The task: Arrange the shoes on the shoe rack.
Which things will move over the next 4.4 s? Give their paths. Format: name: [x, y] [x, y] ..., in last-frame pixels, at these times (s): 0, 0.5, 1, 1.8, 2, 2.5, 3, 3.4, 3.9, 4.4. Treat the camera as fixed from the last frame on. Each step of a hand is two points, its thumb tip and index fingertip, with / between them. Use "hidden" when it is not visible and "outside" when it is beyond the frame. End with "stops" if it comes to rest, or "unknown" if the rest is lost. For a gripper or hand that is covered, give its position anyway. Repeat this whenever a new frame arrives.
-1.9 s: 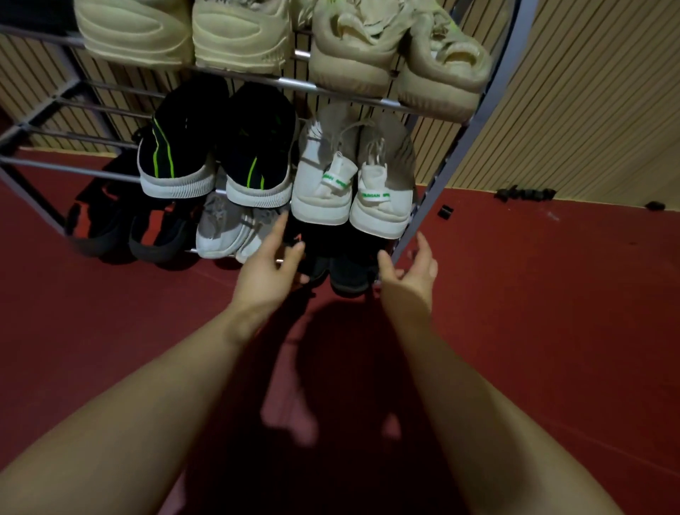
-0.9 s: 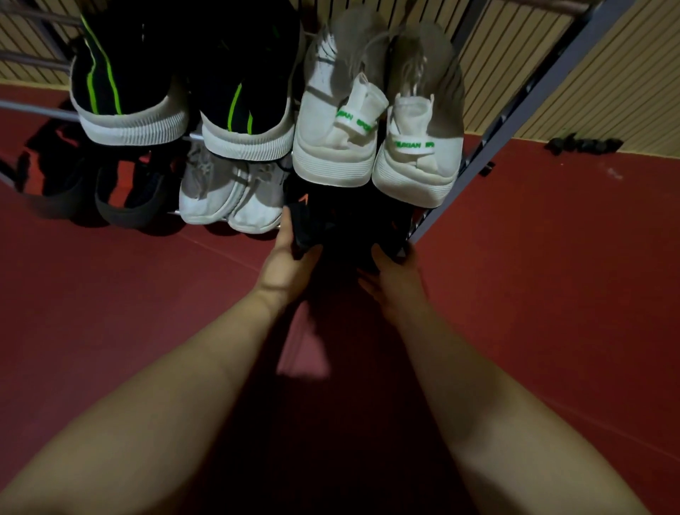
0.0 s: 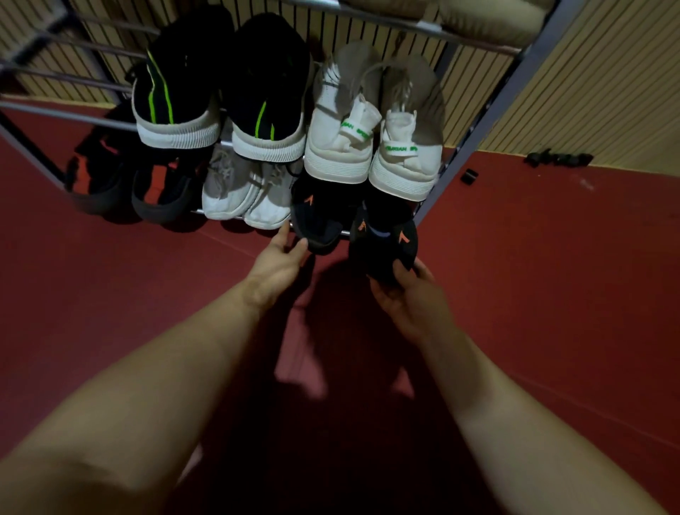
black water shoe with orange marks: [385, 240] [412, 271] [374, 335] [296, 300] [275, 308] [215, 279] [223, 285] [241, 294] [250, 303] [246, 313]
black water shoe with orange marks: [321, 218] [321, 218] [321, 218] [321, 218] [321, 218] [305, 208] [339, 218] [407, 242] [426, 277] [359, 330]
left hand: [308, 240]/[297, 218] [311, 273]/[287, 219] [296, 339]/[345, 242] [292, 349]/[265, 252] [261, 363]/[252, 257] [226, 316]/[192, 241] [232, 325]/[202, 244] [250, 325]/[217, 251] [261, 315]/[231, 247] [227, 293]/[261, 241]
right hand: [389, 263]/[395, 251] [449, 305]/[437, 280] [460, 351]/[407, 294] [326, 272]/[335, 252] [307, 269]/[310, 247] [308, 219]/[334, 231] [347, 242]/[373, 227] [452, 257]/[452, 239] [561, 285]/[508, 247] [478, 231]/[440, 231]

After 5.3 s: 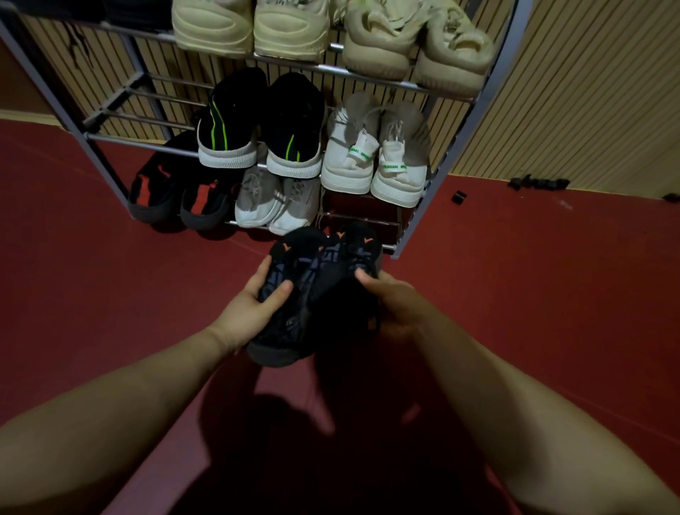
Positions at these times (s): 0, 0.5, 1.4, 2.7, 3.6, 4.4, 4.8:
black water shoe with orange marks: [287, 297] [293, 273] [299, 257] [329, 253] [339, 238] stops
black water shoe with orange marks: [345, 281] [371, 243] [369, 237] [380, 233] stops
left hand: [291, 281]/[275, 251] [286, 265]/[271, 234] [297, 244]/[277, 224] [333, 244]/[311, 223] [331, 289]/[323, 241] [316, 275]/[312, 236] [316, 279]/[314, 239]
right hand: [348, 274]/[343, 262] [387, 224]/[378, 237] [361, 254]/[375, 235] [373, 251]/[373, 254] [332, 274]/[355, 247] [330, 271]/[357, 243] [328, 276]/[352, 252]

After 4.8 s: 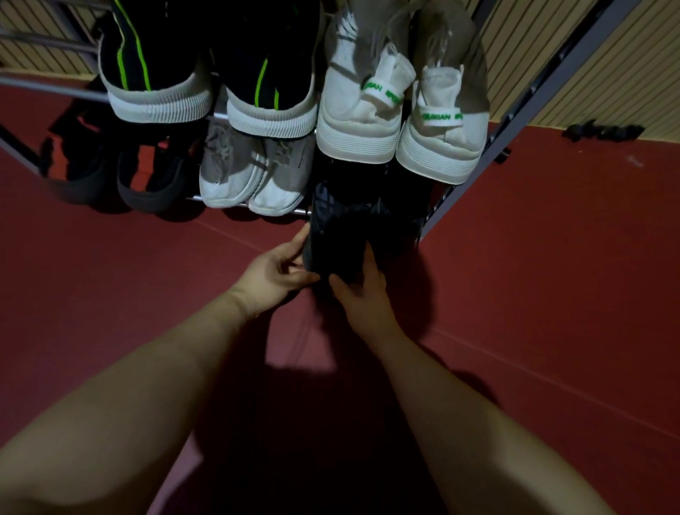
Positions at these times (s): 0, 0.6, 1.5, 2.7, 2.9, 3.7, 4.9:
black water shoe with orange marks: [340, 225] [351, 224] [335, 201] [219, 183] stops
white lace-up sneaker: [232, 167] [232, 167] [232, 167] [232, 167] [231, 168] [237, 182] [233, 277]
left hand: [313, 279]/[310, 223] [328, 272]/[320, 213] [318, 218]/[315, 189] [157, 212]/[107, 157] [167, 202]/[121, 154] [167, 208]/[143, 191] [143, 338]/[181, 231]
right hand: [329, 277]/[361, 240] [325, 253]/[365, 223] [349, 213]/[358, 202] [222, 197]/[273, 183] [222, 179]/[266, 181] [273, 219]/[267, 191] [289, 222]/[281, 195]

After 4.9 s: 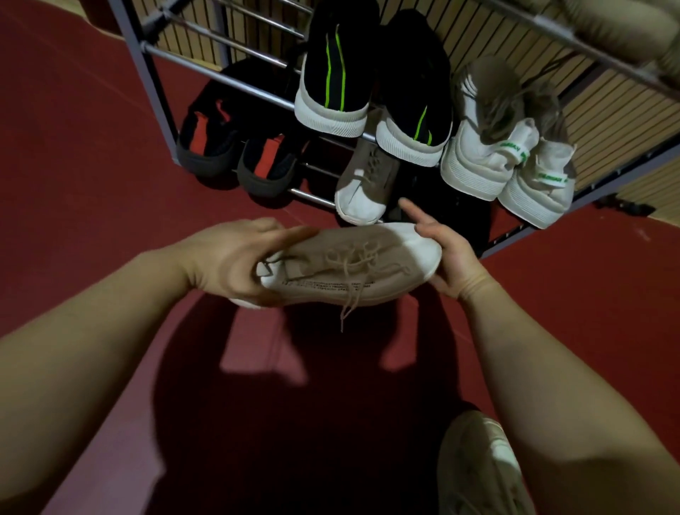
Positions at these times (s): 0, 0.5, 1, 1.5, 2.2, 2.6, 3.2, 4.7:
white lace-up sneaker: [345, 265] [337, 259] [363, 245] [350, 263] [413, 269] [410, 273] [384, 258] [375, 322]
white lace-up sneaker: [367, 181] [367, 181] [367, 181] [367, 181] [371, 181] [353, 185] [270, 264] [295, 304]
left hand: [284, 300]/[314, 219] [293, 298]/[306, 220] [341, 324]/[318, 235] [338, 330]/[326, 237] [383, 208]/[346, 181] [351, 218]/[328, 184] [186, 279]/[231, 238] [333, 397]/[321, 313]
right hand: [406, 231]/[392, 207] [396, 227]/[418, 180] [337, 273]/[379, 239] [337, 288]/[389, 235] [398, 300]/[453, 246] [408, 300]/[452, 250] [385, 289]/[416, 222] [372, 348]/[402, 299]

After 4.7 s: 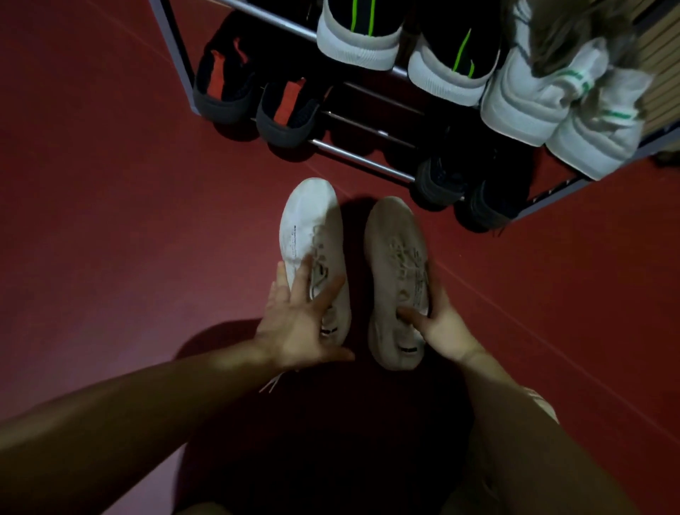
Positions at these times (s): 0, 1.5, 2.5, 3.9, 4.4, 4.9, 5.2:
white lace-up sneaker: [396, 281] [397, 233] [406, 142] [416, 133] [407, 135] [406, 143] [406, 144]
white lace-up sneaker: [314, 258] [318, 191] [342, 142] [363, 122] stops
black shoe with red heel tab: [292, 101] [292, 101] [292, 101] [292, 101] [302, 95] stops
left hand: [351, 351]/[341, 269] [315, 265]/[317, 210] [334, 217]/[321, 148] [355, 166]/[355, 142] [336, 172]/[323, 128] [359, 171]/[333, 117] [359, 172]/[329, 110]
right hand: [392, 306]/[427, 259] [375, 291]/[391, 252] [367, 186]/[378, 158] [377, 154]/[391, 125] [361, 162]/[383, 131] [374, 198]/[408, 144] [380, 194]/[411, 145]

